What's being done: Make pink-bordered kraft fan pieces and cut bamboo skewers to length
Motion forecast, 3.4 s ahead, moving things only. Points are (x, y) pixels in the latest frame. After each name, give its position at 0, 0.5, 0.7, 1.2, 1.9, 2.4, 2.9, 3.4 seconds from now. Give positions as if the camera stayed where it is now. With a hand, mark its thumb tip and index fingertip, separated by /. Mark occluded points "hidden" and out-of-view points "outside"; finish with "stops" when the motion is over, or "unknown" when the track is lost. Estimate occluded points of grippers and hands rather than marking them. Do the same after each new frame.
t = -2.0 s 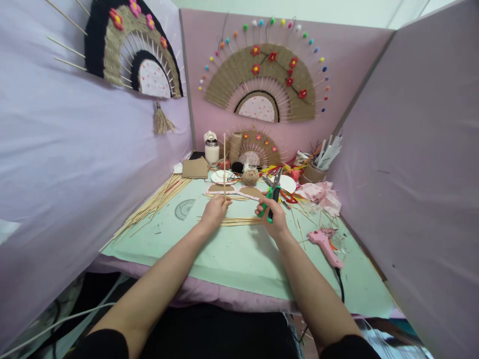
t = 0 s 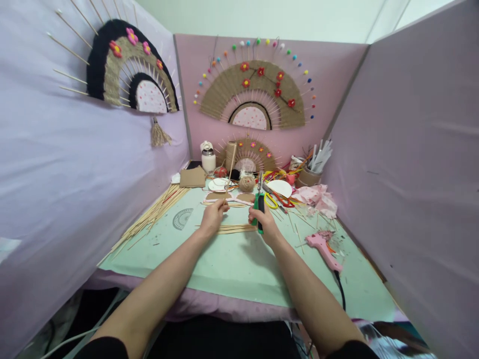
green-handled cutting pliers: (260, 202) (253, 207) (253, 208) (254, 207) (255, 207) (257, 207) (263, 205) (269, 202)
bamboo skewer: (231, 173) (240, 177) (244, 179) (240, 184) (238, 187) (239, 185) (241, 186) hidden
right hand: (250, 209)/(252, 201) (244, 214)/(247, 210) (245, 213)/(245, 208) (247, 212)/(246, 206) stops

